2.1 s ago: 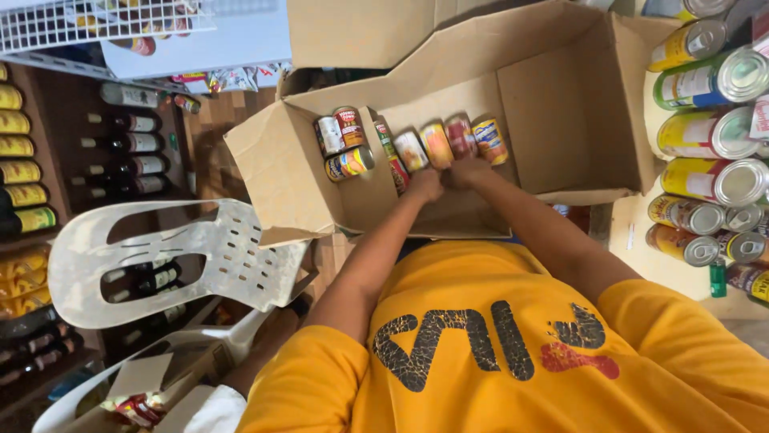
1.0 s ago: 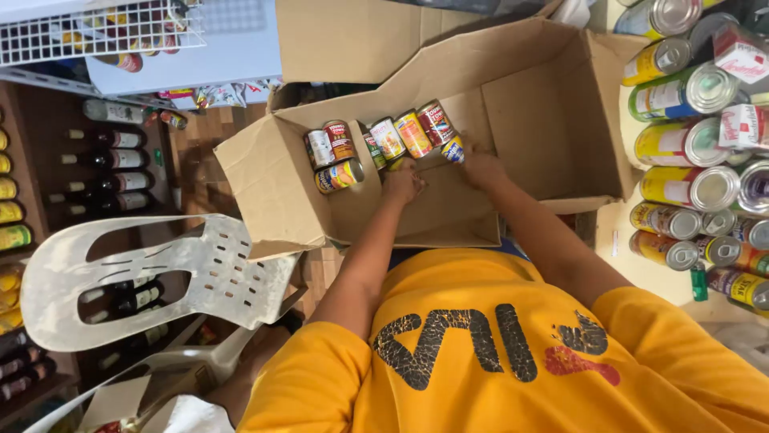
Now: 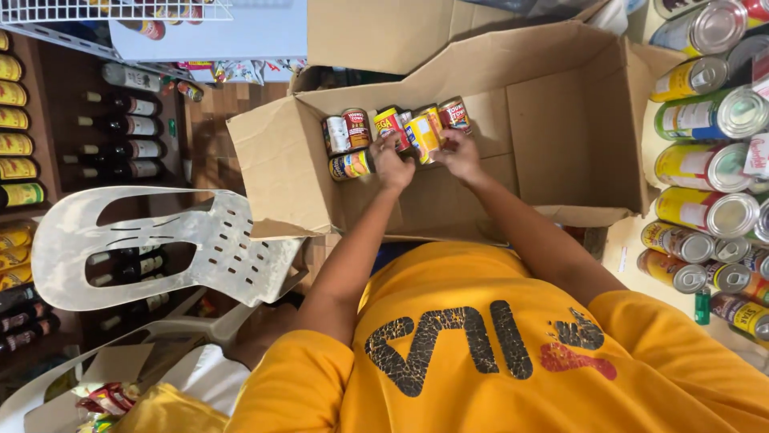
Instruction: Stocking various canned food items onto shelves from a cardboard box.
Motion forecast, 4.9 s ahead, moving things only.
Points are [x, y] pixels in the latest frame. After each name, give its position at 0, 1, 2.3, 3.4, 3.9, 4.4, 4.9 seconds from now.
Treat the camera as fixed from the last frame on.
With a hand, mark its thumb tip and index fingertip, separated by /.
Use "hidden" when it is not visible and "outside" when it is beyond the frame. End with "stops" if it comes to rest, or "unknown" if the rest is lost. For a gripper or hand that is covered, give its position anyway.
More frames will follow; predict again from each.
red Young's Town sardine can: [454, 117] [454, 117] [454, 117] [452, 121] [461, 141] [445, 161] [328, 156]
red and yellow Mega sardine can: [392, 130] [384, 145] stops
yellow Jolly can: [351, 166] [342, 169] [326, 157] stops
left hand: [406, 159]/[396, 135] [364, 153]/[361, 146] [441, 167]/[439, 147] [447, 160]/[445, 145] [457, 142]/[454, 139] [449, 132]/[446, 126] [381, 105]/[364, 75]
right hand: [431, 154]/[439, 134] [463, 131]/[461, 119] [465, 144]/[474, 124] [455, 130]/[456, 134] [470, 141]/[469, 134] [452, 129]/[449, 112] [390, 98]/[390, 67]

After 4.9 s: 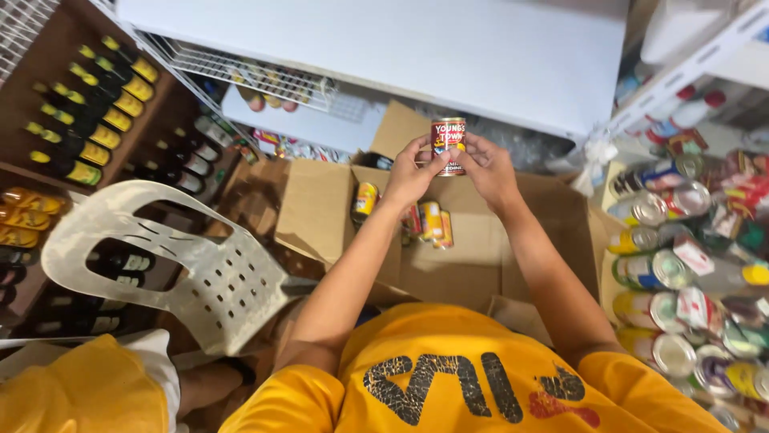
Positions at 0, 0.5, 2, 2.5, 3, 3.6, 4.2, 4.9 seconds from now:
red Young's Town sardine can: [448, 146] [348, 38] outside outside outside outside hidden hidden
left hand: [449, 154]/[437, 136] [359, 54]/[348, 30] outside outside outside outside outside [455, 141]/[450, 131]
right hand: [455, 152]/[457, 134] [369, 48]/[371, 21] outside outside outside outside outside [517, 132]/[515, 126]

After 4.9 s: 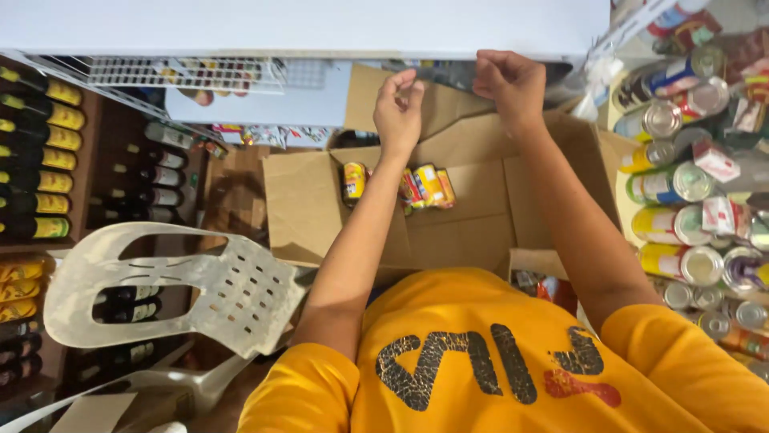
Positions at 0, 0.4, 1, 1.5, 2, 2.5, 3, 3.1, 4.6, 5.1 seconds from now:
yellow and blue Argentina can: [429, 184] [429, 184] [432, 170] [437, 170] [439, 167] [436, 171] [421, 164] [421, 163] outside outside
left hand: [419, 86]/[413, 75] [422, 186]/[421, 181] [438, 207]/[436, 197] [435, 206]/[432, 195] [436, 201]/[436, 191] [423, 171]/[429, 181] [420, 167]/[420, 164] [420, 166]/[419, 163] outside outside
right hand: [483, 63]/[480, 57] [458, 158]/[456, 151] [429, 188]/[445, 159] [435, 183]/[447, 162] [436, 186]/[452, 158] [441, 176]/[441, 173] [437, 163]/[434, 156] [436, 159]/[433, 153] outside unknown

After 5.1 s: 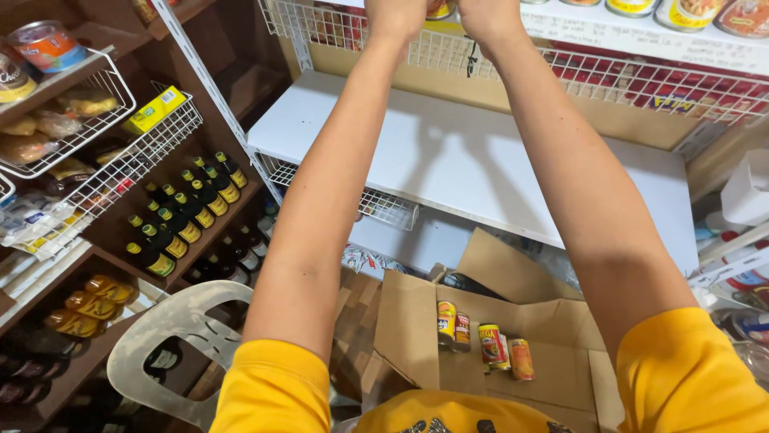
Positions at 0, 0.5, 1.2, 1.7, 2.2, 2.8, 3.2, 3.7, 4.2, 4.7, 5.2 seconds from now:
yellow and blue Argentina can: [440, 5] outside outside outside outside outside stops
yellow Argentina sausage can: [521, 360] [521, 360] [521, 360] [521, 360] [521, 360] [521, 360] [521, 360] [521, 360] [521, 340] [534, 339] [522, 354]
left hand: outside outside outside outside outside [434, 90]/[423, 64] [487, 226]/[479, 208] [512, 335]/[510, 326] [524, 376]/[517, 358] [530, 381]/[533, 364] [509, 364]/[507, 354]

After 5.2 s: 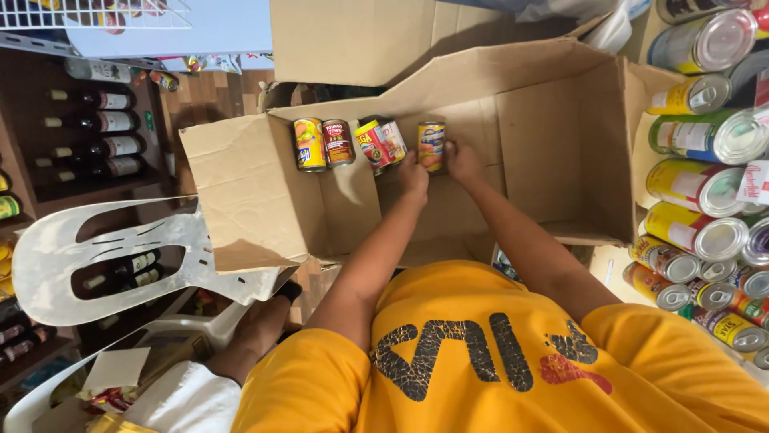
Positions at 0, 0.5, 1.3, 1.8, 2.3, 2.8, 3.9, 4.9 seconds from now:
yellow Argentina sausage can: [431, 146] [432, 143] [414, 127] [329, 94] outside hidden hidden hidden
left hand: [420, 161]/[417, 150] [427, 151]/[427, 155] [413, 131]/[410, 126] [337, 100]/[331, 90] outside unknown
right hand: [446, 145]/[446, 138] [436, 153]/[436, 140] [422, 135]/[421, 124] [346, 106]/[344, 82] outside unknown

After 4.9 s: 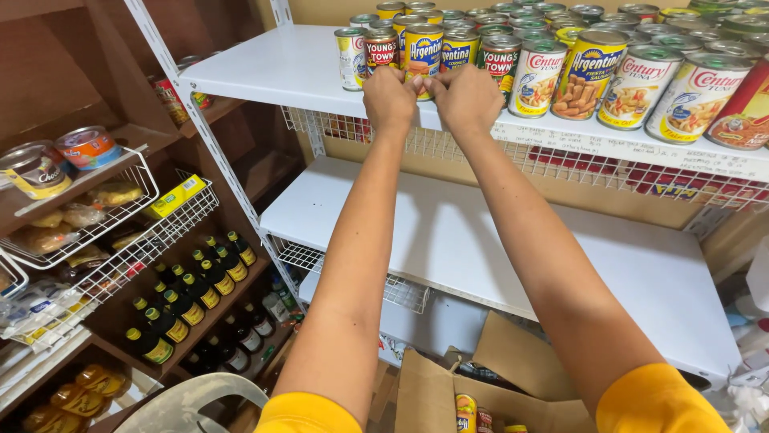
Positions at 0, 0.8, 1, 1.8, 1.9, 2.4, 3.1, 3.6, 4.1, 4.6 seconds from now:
yellow Argentina sausage can: [422, 61] [416, 78] hidden hidden hidden hidden hidden hidden hidden hidden
red and yellow Mega sardine can: [514, 429] [514, 429] [514, 429] [514, 429] [514, 429] outside outside [535, 404] [547, 340] [561, 213]
left hand: [421, 77]/[410, 85] [414, 137]/[405, 123] [450, 209]/[441, 194] outside outside outside outside [538, 418]/[530, 401] [552, 356]/[543, 340] [563, 229]/[552, 205]
right hand: [427, 83]/[437, 80] [462, 129]/[469, 115] [502, 215]/[507, 202] [589, 418]/[590, 409] [573, 431]/[576, 421] outside outside [555, 419]/[552, 406] [567, 360]/[563, 338] [581, 236]/[584, 212]

